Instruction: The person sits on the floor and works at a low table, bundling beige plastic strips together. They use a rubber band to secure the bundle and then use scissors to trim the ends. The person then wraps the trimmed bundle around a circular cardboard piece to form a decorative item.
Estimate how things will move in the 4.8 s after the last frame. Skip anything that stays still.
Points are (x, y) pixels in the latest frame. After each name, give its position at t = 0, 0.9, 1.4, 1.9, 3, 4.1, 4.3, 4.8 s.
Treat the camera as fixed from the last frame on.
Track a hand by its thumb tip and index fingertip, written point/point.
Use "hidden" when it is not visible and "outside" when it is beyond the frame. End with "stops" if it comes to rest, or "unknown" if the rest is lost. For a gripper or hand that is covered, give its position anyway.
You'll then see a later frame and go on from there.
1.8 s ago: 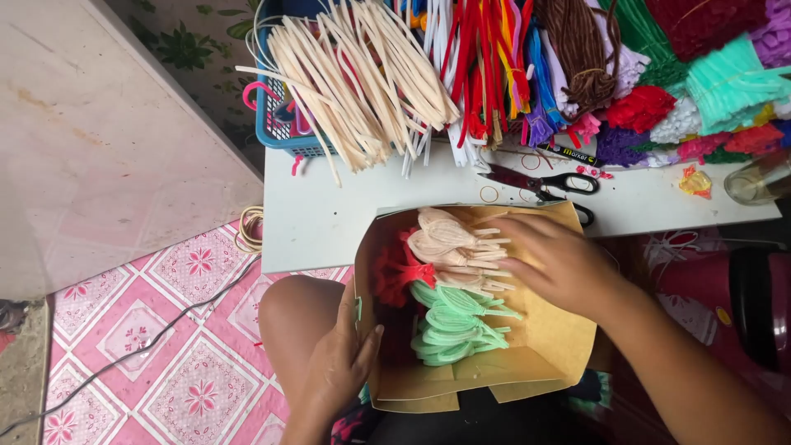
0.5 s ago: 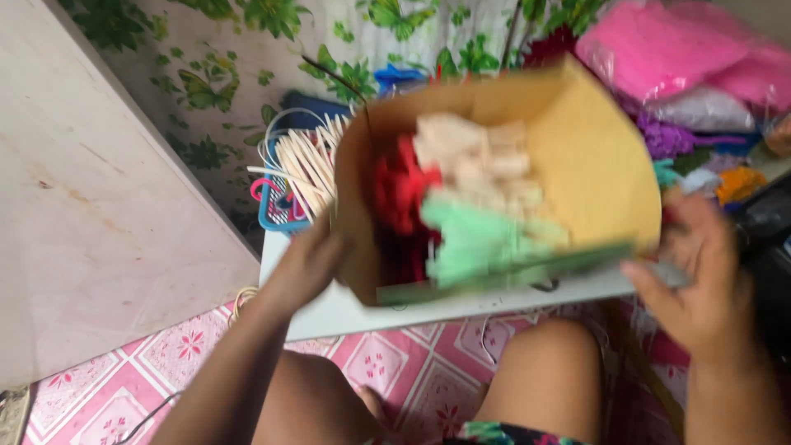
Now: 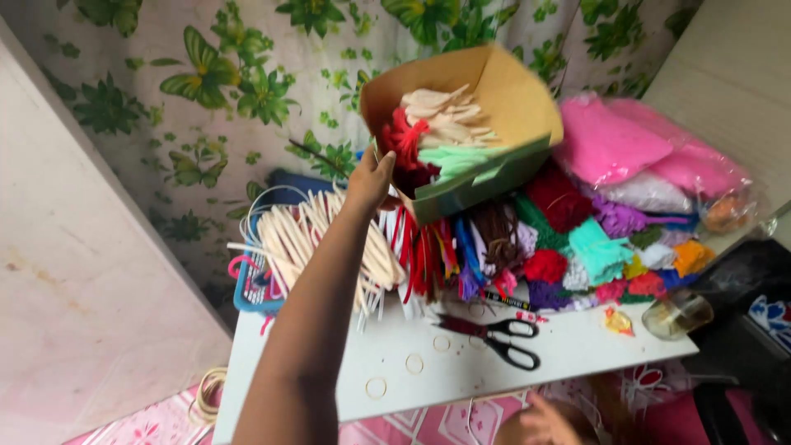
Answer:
cardboard box of pipe cleaner petals: (460, 131) (448, 147) stops
large pile of beige pipe cleaners: (324, 245) (324, 245) (303, 253) (278, 248) (254, 253) (264, 254) (267, 258) (265, 265)
left hand: (396, 154)/(377, 147) (270, 299)/(280, 303) (278, 283)/(267, 278) (293, 274)/(281, 269) (312, 287)/(279, 263) (315, 292)/(283, 263) (319, 293)/(288, 264) (295, 300)/(280, 267)

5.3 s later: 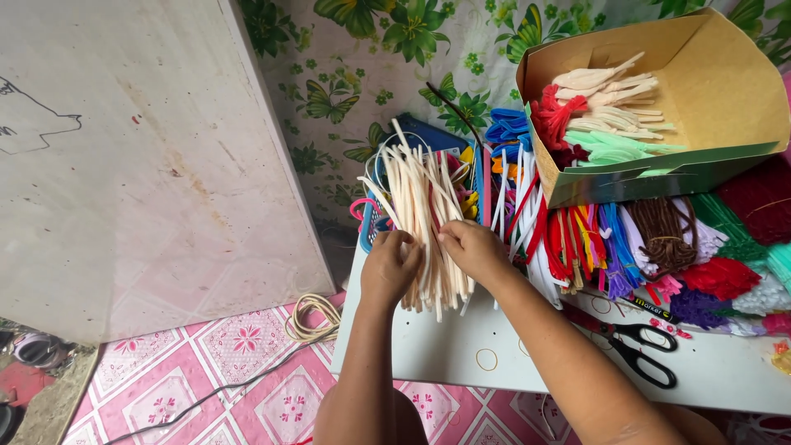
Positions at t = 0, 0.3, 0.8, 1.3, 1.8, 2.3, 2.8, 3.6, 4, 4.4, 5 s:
large pile of beige pipe cleaners: (424, 226) (429, 225) (428, 227) (434, 227) (434, 222) (440, 219) (446, 210) (444, 226) stops
small bundle of beige pipe cleaners: hidden hidden hidden hidden hidden hidden hidden (579, 196) (503, 281) (516, 327) (528, 323)
left hand: (415, 248)/(412, 242) (415, 247)/(415, 233) (424, 249)/(405, 225) (431, 258)/(411, 219) (435, 258)/(413, 215) (426, 251)/(408, 206) (448, 247)/(453, 224) (438, 224)/(424, 195) (534, 286)/(536, 261) (541, 325)/(556, 322) (546, 331)/(551, 336)
right hand: (442, 238)/(440, 228) (430, 237)/(429, 232) (447, 241)/(448, 225) (443, 239)/(454, 238) (442, 243)/(454, 240) (457, 219)/(463, 207) (454, 219)/(464, 186) (579, 257)/(590, 201) (525, 366)/(529, 317) (577, 295)/(563, 288) (572, 293)/(559, 299)

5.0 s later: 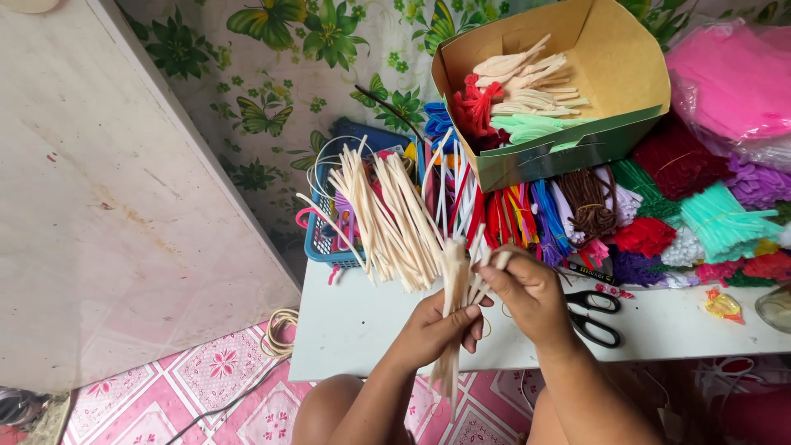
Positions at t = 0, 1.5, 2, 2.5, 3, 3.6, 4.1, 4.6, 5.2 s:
small bundle of beige pipe cleaners: (457, 303) (460, 314) (471, 311) (484, 310) (491, 321) (484, 332) (488, 331) stops
left hand: (475, 308)/(483, 312) (477, 314)/(467, 339) (481, 316)/(477, 341) (488, 328)/(492, 343) (497, 347)/(503, 361) (494, 343)/(505, 368) (496, 348)/(506, 373) (499, 351)/(504, 377) (499, 349)/(508, 363)
right hand: (491, 269)/(482, 276) (478, 286)/(473, 282) (515, 271)/(495, 275) (527, 272)/(513, 275) (508, 280)/(493, 290) (491, 294)/(487, 295) (502, 285)/(487, 286) (497, 293)/(490, 288) (504, 291)/(490, 300)

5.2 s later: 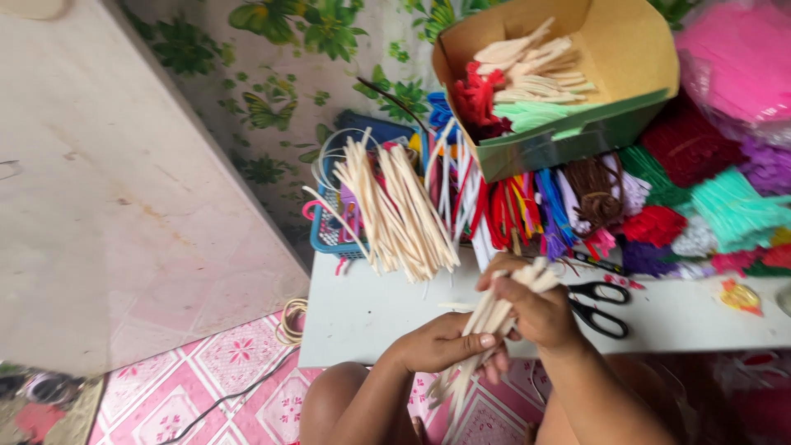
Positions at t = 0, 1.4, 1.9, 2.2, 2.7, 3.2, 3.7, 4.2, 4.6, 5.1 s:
large pile of beige pipe cleaners: (395, 208) (395, 208) (395, 208) (396, 212) (402, 211) (380, 207) (375, 197) (378, 203) stops
small bundle of beige pipe cleaners: (487, 325) (608, 306) (632, 331) (610, 335) (602, 326) (568, 313) (550, 315) (561, 316) (546, 314) (520, 307)
right hand: (498, 282)/(486, 291) (644, 263)/(620, 261) (664, 292)/(636, 286) (624, 293)/(603, 291) (611, 281)/(592, 283) (571, 267)/(556, 270) (552, 268)/(538, 272) (566, 267)/(551, 275) (545, 268)/(531, 272) (515, 281)/(501, 288)

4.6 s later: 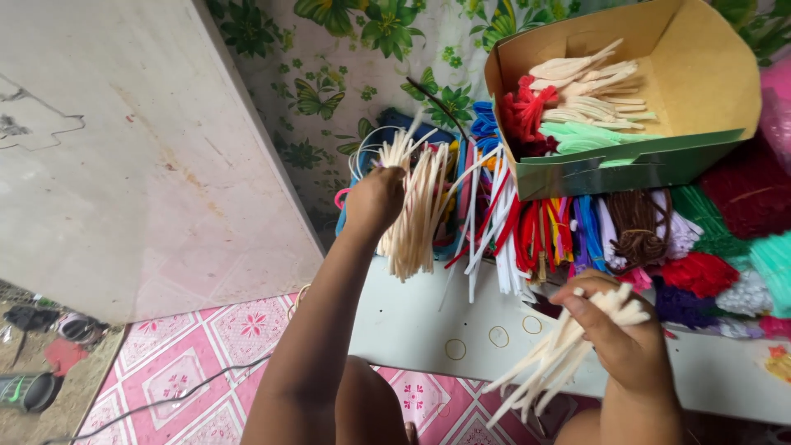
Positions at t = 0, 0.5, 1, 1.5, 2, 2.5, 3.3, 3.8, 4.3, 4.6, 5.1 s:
small bundle of beige pipe cleaners: (566, 344) (541, 332) (522, 345) (498, 353) (478, 364) (475, 381) (474, 398) (472, 401) (459, 413) (465, 409) (482, 390)
left hand: (395, 179)/(401, 172) (550, 349)/(554, 315) (537, 356)/(527, 362) (524, 344)/(530, 355) (506, 344)/(506, 364) (513, 377)/(514, 371) (516, 368)/(519, 384) (518, 371)/(520, 387) (520, 396)/(519, 411) (526, 382)/(523, 394) (522, 361)/(512, 388)
right hand: (573, 296)/(557, 298) (539, 304)/(524, 309) (584, 289)/(559, 266) (564, 306)/(530, 255) (507, 334)/(485, 284) (506, 389)/(479, 312) (521, 429)/(482, 320) (519, 441)/(494, 336) (517, 385)/(482, 367) (529, 366)/(506, 358) (536, 358)/(536, 350)

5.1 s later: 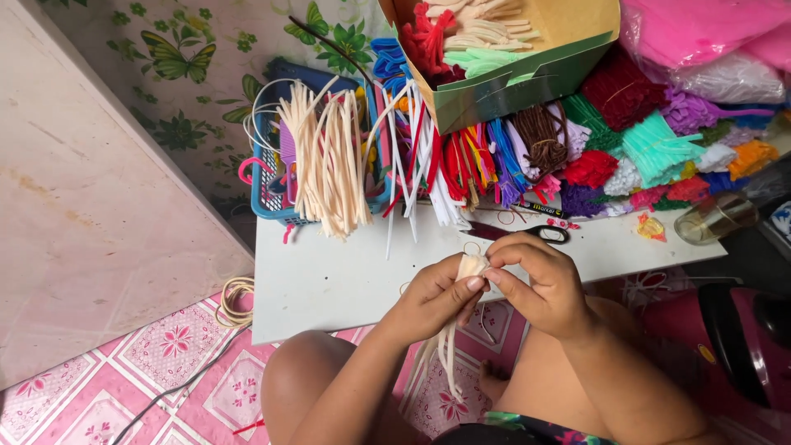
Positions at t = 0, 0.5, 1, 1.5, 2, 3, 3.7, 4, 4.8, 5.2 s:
small bundle of beige pipe cleaners: (451, 315) (450, 325) (446, 328) (452, 306) (472, 294) (485, 239) (416, 215) (414, 234) (439, 262) (439, 277)
left hand: (482, 277)/(478, 304) (484, 284)/(480, 309) (484, 286)/(491, 305) (491, 290)/(481, 307) (489, 295)/(478, 304) (396, 319)/(383, 322) (454, 264)/(453, 268) (456, 280)/(449, 275) (478, 304)/(447, 298) (472, 293)/(441, 255)
right hand: (491, 272)/(489, 265) (492, 272)/(478, 245) (500, 284)/(467, 274) (513, 275)/(511, 268) (534, 265)/(522, 260) (586, 183)/(576, 171) (458, 262)/(452, 269) (460, 280)/(452, 288) (467, 304)/(461, 317) (449, 321)/(440, 324)

